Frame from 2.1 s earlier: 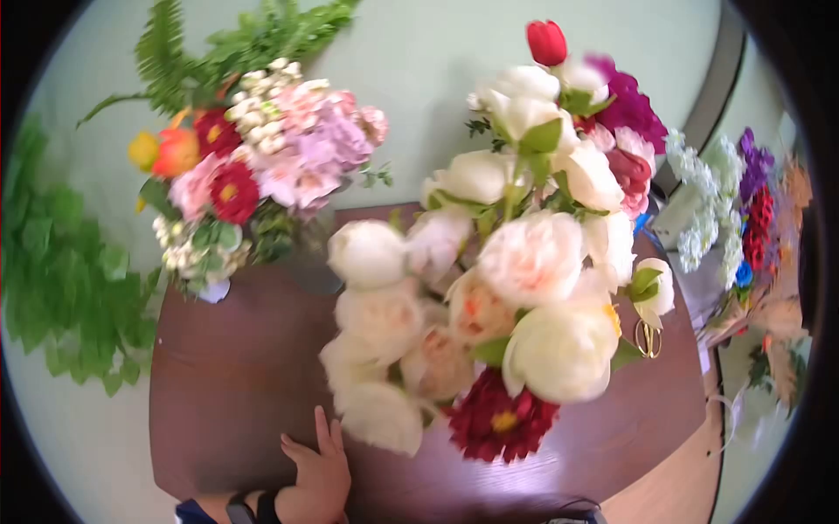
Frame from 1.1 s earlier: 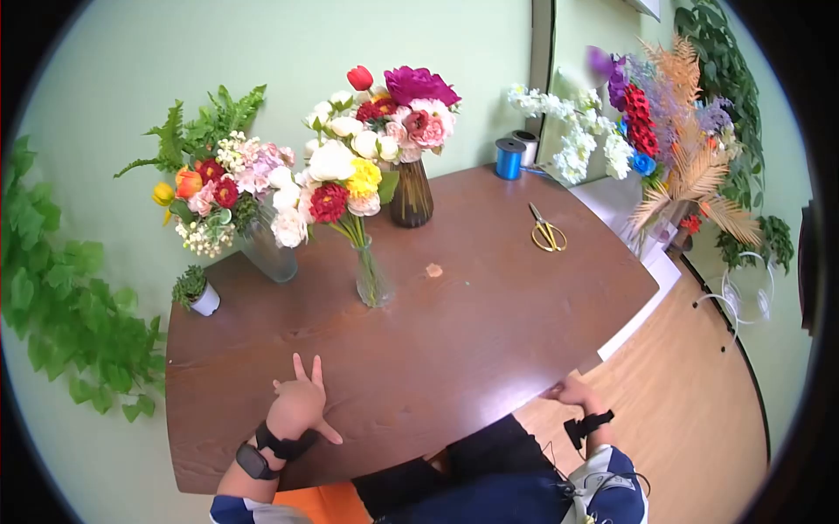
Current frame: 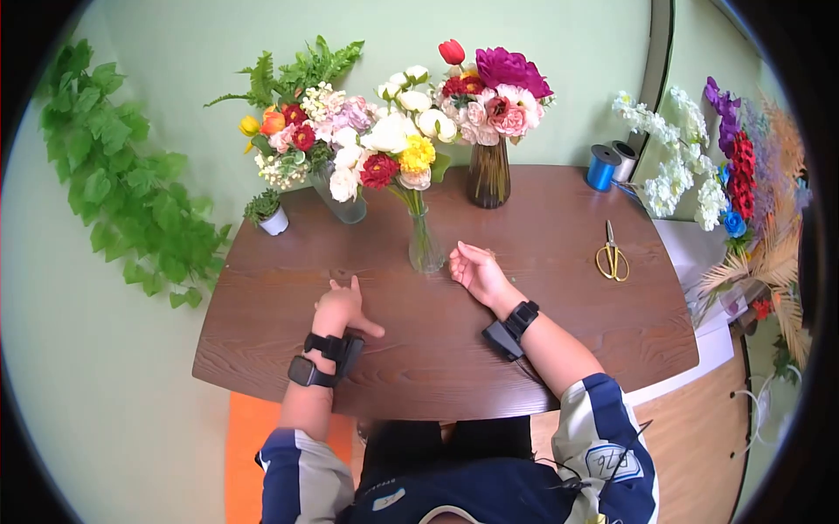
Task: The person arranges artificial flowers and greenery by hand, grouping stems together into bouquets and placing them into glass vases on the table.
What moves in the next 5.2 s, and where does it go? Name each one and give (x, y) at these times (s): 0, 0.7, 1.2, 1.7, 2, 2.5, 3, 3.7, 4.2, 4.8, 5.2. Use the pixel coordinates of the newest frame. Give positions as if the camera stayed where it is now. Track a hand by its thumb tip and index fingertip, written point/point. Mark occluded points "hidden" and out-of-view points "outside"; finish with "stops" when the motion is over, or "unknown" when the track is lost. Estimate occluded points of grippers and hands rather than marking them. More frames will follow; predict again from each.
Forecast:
left hand: (380, 336)/(353, 276) (442, 254)/(434, 235) (440, 254)/(433, 236) (442, 255)/(433, 234) (441, 255)/(434, 237) (442, 255)/(435, 237) (442, 254)/(433, 233) (443, 255)/(434, 233) (442, 255)/(436, 237) (441, 255)/(435, 237) (433, 246)/(429, 233)
right hand: (462, 244)/(457, 255) (444, 254)/(444, 252) (440, 264)/(445, 256) stops

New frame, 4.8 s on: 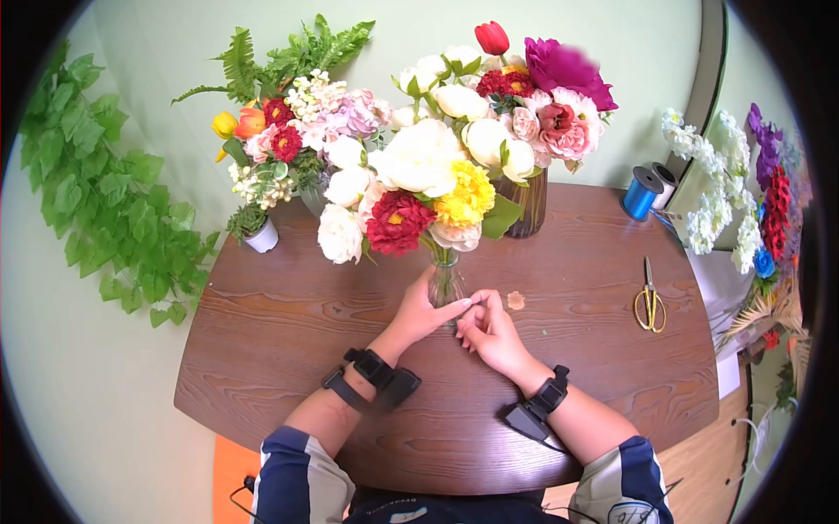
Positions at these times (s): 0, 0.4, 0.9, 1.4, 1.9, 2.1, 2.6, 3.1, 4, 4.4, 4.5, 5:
left hand: (463, 302)/(456, 278) (453, 290)/(448, 270) (456, 289)/(453, 275) (457, 289)/(454, 275) (457, 288)/(454, 272) (458, 286)/(454, 271) (457, 285)/(454, 273) (456, 287)/(453, 271) (457, 288)/(453, 276) (458, 294)/(452, 279) unknown

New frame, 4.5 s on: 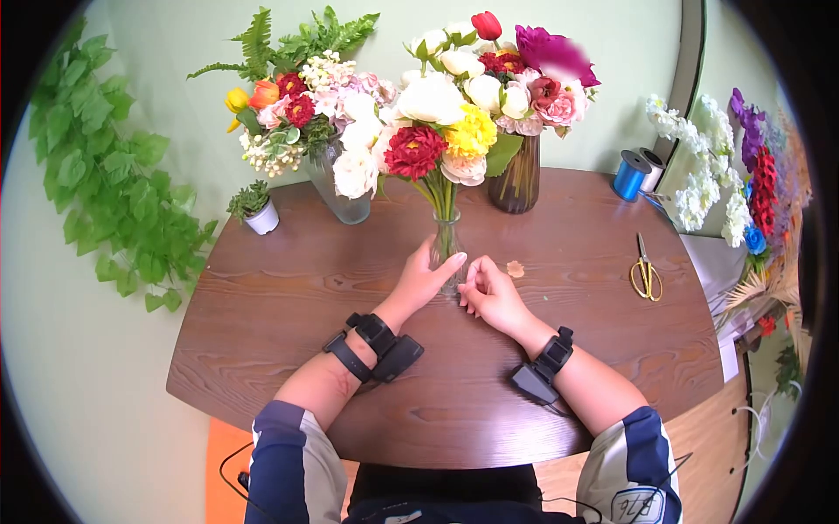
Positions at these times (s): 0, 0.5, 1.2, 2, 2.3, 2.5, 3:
small clear glass vase with white, red and yellow flowers: (447, 243) (447, 243) (447, 243) (447, 246) (451, 249) (462, 258) (465, 262)
right hand: (461, 286)/(471, 280) (460, 288)/(470, 282) (462, 286)/(472, 270) (462, 286)/(471, 273) (470, 279)/(476, 271) (489, 269)/(489, 260) (488, 273)/(485, 267)

